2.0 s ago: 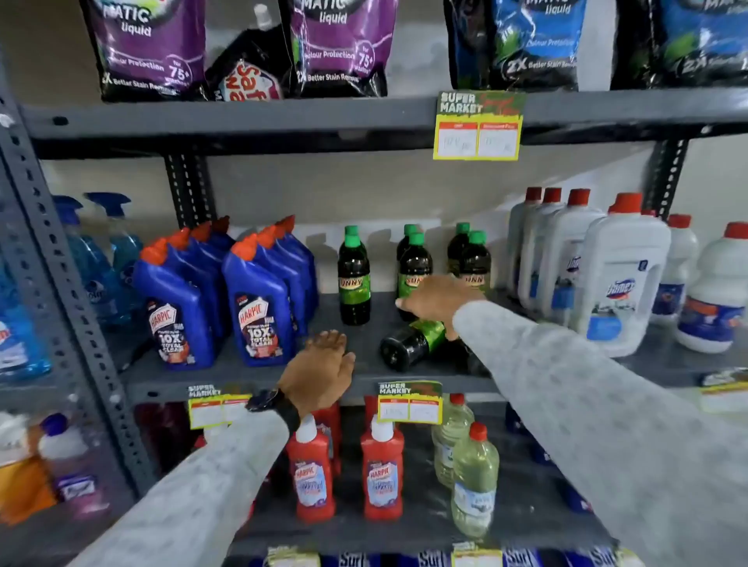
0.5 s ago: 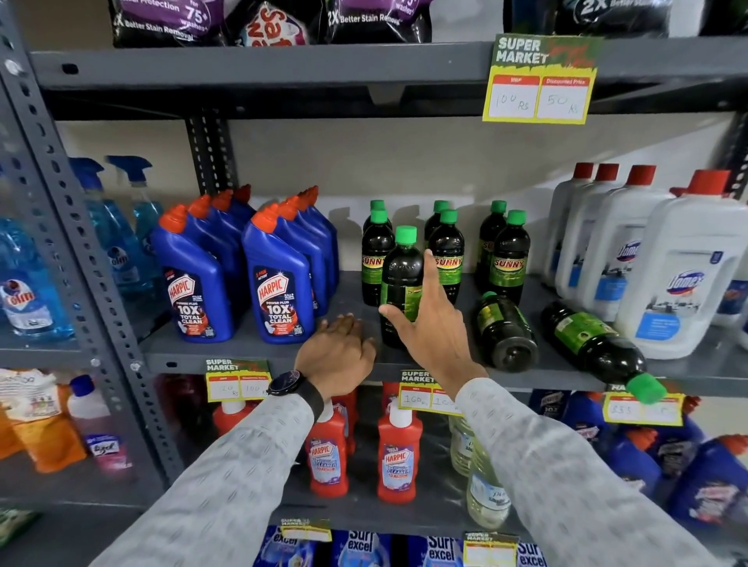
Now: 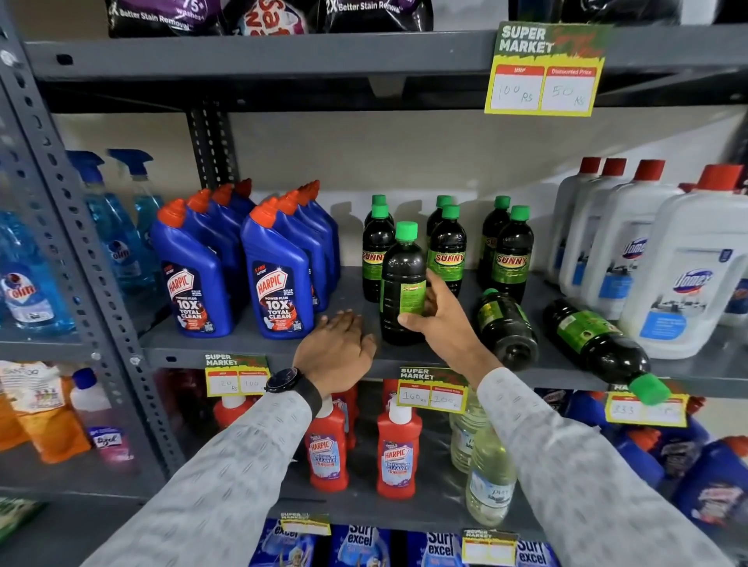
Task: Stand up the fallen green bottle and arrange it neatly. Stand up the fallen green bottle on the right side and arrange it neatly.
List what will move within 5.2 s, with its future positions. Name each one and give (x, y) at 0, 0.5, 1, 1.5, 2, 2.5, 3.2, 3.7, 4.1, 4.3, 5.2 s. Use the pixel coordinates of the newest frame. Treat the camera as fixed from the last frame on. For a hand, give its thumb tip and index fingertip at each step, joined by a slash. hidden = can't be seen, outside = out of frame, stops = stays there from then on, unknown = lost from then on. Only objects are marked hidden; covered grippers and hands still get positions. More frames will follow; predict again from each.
dark green-capped Sunny bottle: (505, 327) (505, 327) (505, 327) (505, 327) (505, 327) (504, 333) (473, 290) (472, 289) (473, 288) (476, 288) (468, 287)
right hand: (399, 324)/(415, 275) (401, 319)/(412, 277) (391, 321)/(411, 274) (382, 324)/(414, 281) (473, 275)/(495, 272) (472, 301)/(494, 303) (448, 290)/(491, 265) (445, 313)/(472, 280) (456, 309)/(472, 276) (442, 311)/(479, 274) (447, 315)/(480, 280)

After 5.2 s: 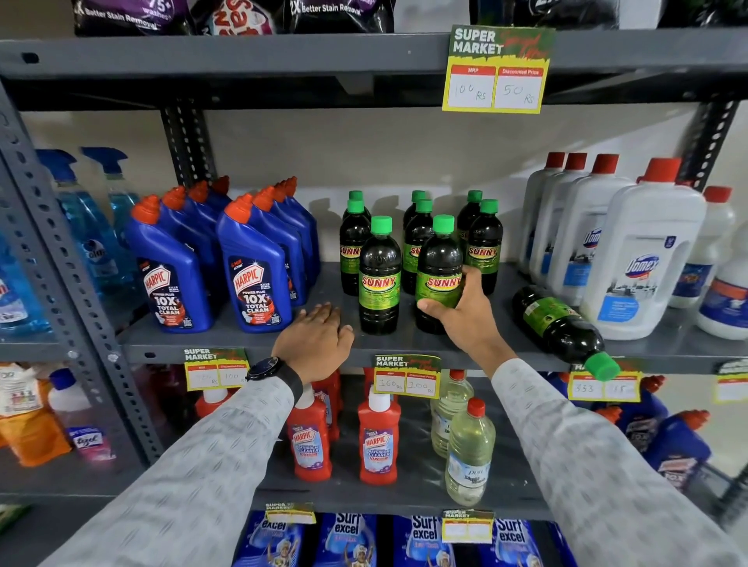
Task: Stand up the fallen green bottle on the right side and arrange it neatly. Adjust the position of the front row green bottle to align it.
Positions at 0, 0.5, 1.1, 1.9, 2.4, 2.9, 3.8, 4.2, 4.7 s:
dark green-capped Sunny bottle: (561, 329) (561, 329) (574, 344) (520, 260) (495, 282) (494, 281) (499, 279) stops
left hand: (345, 326)/(334, 307) (347, 326)/(339, 310) (347, 328)/(337, 324) (351, 326)/(340, 311) (349, 325)/(340, 308) (355, 321)/(344, 307) (354, 322)/(344, 302) (354, 321)/(345, 303) (383, 316)/(366, 280)
right hand: (420, 304)/(452, 271) (432, 294)/(462, 262) (572, 363)/(615, 346) (535, 207)/(555, 217) (484, 235)/(513, 234) (484, 314)/(492, 278) (476, 307)/(510, 275) (472, 307)/(519, 277) (443, 314)/(473, 287)

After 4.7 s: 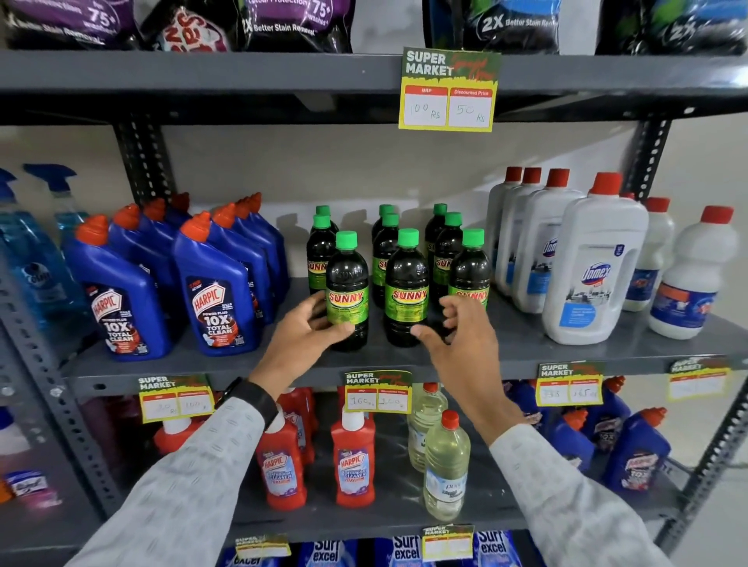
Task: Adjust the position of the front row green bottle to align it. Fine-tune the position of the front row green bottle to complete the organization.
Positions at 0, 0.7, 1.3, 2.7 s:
dark green-capped Sunny bottle: (347, 293) (324, 297) stops
dark green-capped Sunny bottle: (406, 290) (395, 294) (389, 294) (397, 297)
left hand: (354, 333)/(337, 297) (337, 342)/(317, 299) (325, 347)/(302, 297) (326, 361)/(295, 338)
right hand: (413, 329)/(443, 301) (382, 332)/(411, 304) (377, 337)/(409, 300) (455, 322)/(481, 299)

